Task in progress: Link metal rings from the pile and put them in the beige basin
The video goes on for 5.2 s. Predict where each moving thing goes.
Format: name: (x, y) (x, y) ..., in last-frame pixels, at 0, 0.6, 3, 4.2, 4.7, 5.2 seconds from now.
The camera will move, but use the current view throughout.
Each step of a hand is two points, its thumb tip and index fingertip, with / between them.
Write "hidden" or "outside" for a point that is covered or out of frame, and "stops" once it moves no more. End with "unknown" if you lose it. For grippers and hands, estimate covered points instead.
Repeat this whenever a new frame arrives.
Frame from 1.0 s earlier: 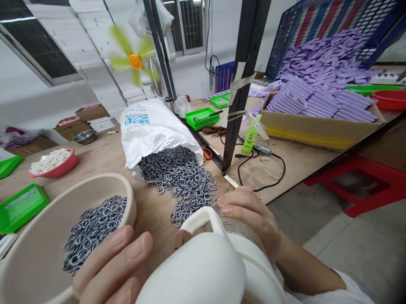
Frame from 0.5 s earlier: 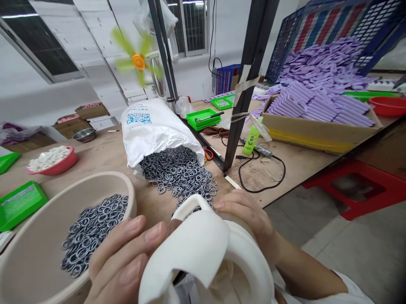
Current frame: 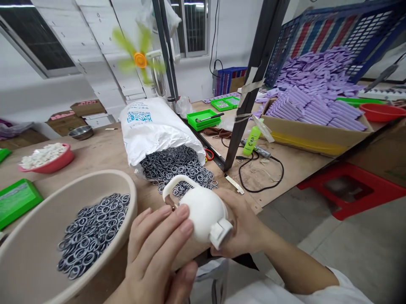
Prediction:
clear water bottle with cream lid: (204, 215) (186, 187) (229, 142) stops
left hand: (185, 256)/(191, 225) (173, 223)/(165, 197) (200, 179)/(193, 162) (226, 210)/(222, 200) (228, 202)/(225, 203) (252, 231)/(244, 232)
right hand: (209, 251)/(204, 199) (189, 209)/(190, 179) (195, 178)/(195, 174) (201, 180)/(193, 184) unknown

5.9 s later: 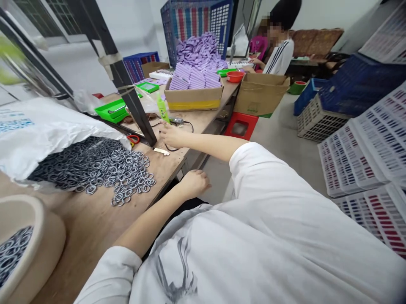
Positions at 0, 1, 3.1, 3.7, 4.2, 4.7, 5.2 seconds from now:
left hand: (213, 184)/(205, 184) (216, 175)/(222, 167) (208, 174)/(203, 174) (171, 168)/(169, 173) (139, 161)/(139, 160) (164, 245)/(165, 234) (157, 251)/(157, 252)
right hand: (166, 141)/(165, 141) (171, 152)/(171, 151) unknown

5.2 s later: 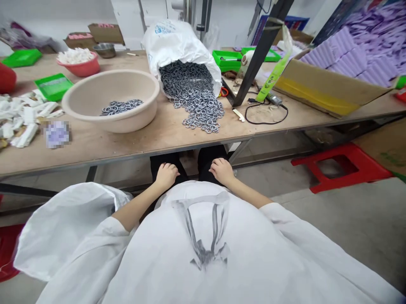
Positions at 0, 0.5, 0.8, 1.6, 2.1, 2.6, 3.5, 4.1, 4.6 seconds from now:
small cream-handled knife: (239, 115) (239, 115) (239, 115) (239, 115) (235, 111) (215, 98) (182, 113) (188, 115) (188, 118)
left hand: (179, 174)/(178, 176) (178, 173)/(176, 174) (179, 168)/(178, 171) (176, 176)/(173, 170) (183, 119)/(183, 118) (190, 110)/(190, 108) (187, 102)/(185, 111) (185, 106)/(184, 113) (183, 108)/(183, 114)
right hand: (209, 170)/(211, 170) (207, 172)/(210, 171) (206, 163)/(207, 165) (209, 172)/(212, 168) (232, 111)/(234, 114) (216, 97)/(214, 103) (180, 111)/(179, 112) (183, 113)/(185, 117) (182, 116)/(185, 120)

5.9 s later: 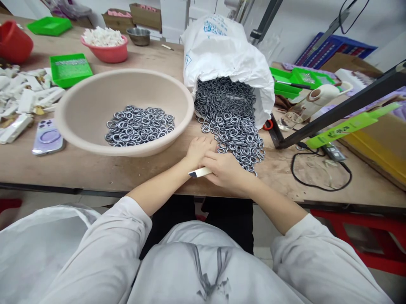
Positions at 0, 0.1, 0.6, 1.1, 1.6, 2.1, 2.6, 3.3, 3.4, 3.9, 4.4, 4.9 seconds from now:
small cream-handled knife: (200, 172) (207, 182) (208, 173) (200, 191) (238, 143) (236, 139) (221, 148) (227, 138) (231, 129) (232, 129) (229, 138) (230, 140)
small bunch of metal rings: hidden hidden hidden hidden (216, 137) (220, 143) (217, 142) (217, 144) (219, 142) (203, 143) (205, 144) (207, 146)
left hand: (216, 147)/(212, 149) (216, 145)/(212, 146) (216, 145)/(211, 145) (217, 144)/(213, 148) (221, 133)/(216, 145) (225, 139)/(219, 151) (222, 137)/(215, 148) (224, 140)/(218, 150) (223, 138)/(219, 146) (207, 135)/(210, 136) (227, 137)/(218, 152) (228, 138)/(218, 150)
right hand: (204, 171)/(202, 171) (206, 179)/(209, 182) (201, 178)/(192, 168) (199, 189)/(185, 178) (222, 149)/(222, 146) (228, 137)/(226, 145) (217, 151)/(222, 156) (220, 135)/(217, 141) (221, 128)/(220, 137) (224, 131)/(226, 136) (223, 133)/(220, 141) (222, 139)/(220, 142)

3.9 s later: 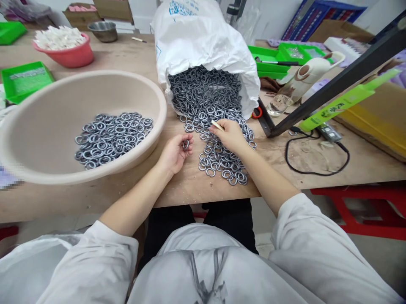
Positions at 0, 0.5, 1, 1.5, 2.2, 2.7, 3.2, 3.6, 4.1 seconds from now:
small cream-handled knife: (216, 125) (211, 138) (211, 140) (201, 148) (200, 137) (205, 162) (213, 172) (221, 173) (212, 175)
small bunch of metal rings: (186, 145) (187, 147) (188, 150) (190, 153) (184, 139) (192, 187) (198, 189) (203, 197) (201, 200)
metal ring: hidden (206, 148) (203, 146) (195, 142) hidden hidden hidden hidden hidden
metal ring: hidden hidden hidden hidden hidden (196, 174) (201, 178) (208, 186) (205, 192)
left hand: (189, 136)/(192, 137) (207, 138)/(203, 155) (207, 140)/(201, 153) (199, 133)/(194, 149) (186, 131)/(190, 131) (193, 164)/(194, 174) (200, 172)/(202, 182) (209, 180)/(204, 193) (207, 184)/(202, 199)
right hand: (208, 128)/(212, 133) (202, 134)/(202, 142) (201, 142)/(203, 144) (197, 152)/(206, 156) (204, 137)/(205, 138) (201, 168)/(200, 174) (203, 176)/(197, 175) (213, 173)/(209, 181) (208, 178)/(214, 188)

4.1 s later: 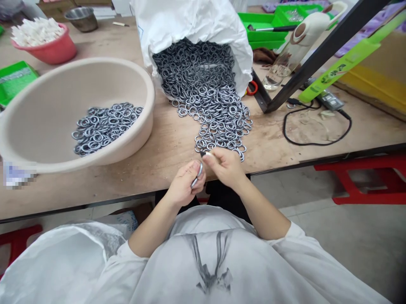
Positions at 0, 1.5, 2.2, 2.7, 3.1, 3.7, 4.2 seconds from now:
small cream-handled knife: (207, 155) (191, 146) (204, 151) (197, 167) (207, 144) (201, 143) (205, 153)
small bunch of metal rings: (197, 177) (164, 176) (191, 176) (185, 181) (193, 182) (172, 172) (190, 175)
metal ring: hidden (185, 152) (195, 163) (190, 161) (199, 172) hidden hidden
left hand: (201, 160)/(199, 176) (167, 154)/(163, 165) (197, 158)/(195, 169) (194, 156)/(189, 169) (200, 164)/(196, 178) (178, 163)/(180, 158) (196, 155)/(195, 167)
right hand: (202, 157)/(211, 167) (184, 151)/(188, 153) (193, 154)/(194, 159) (193, 170)/(198, 172) (201, 151)/(203, 156) (202, 143)/(203, 143) (192, 156)/(195, 156)

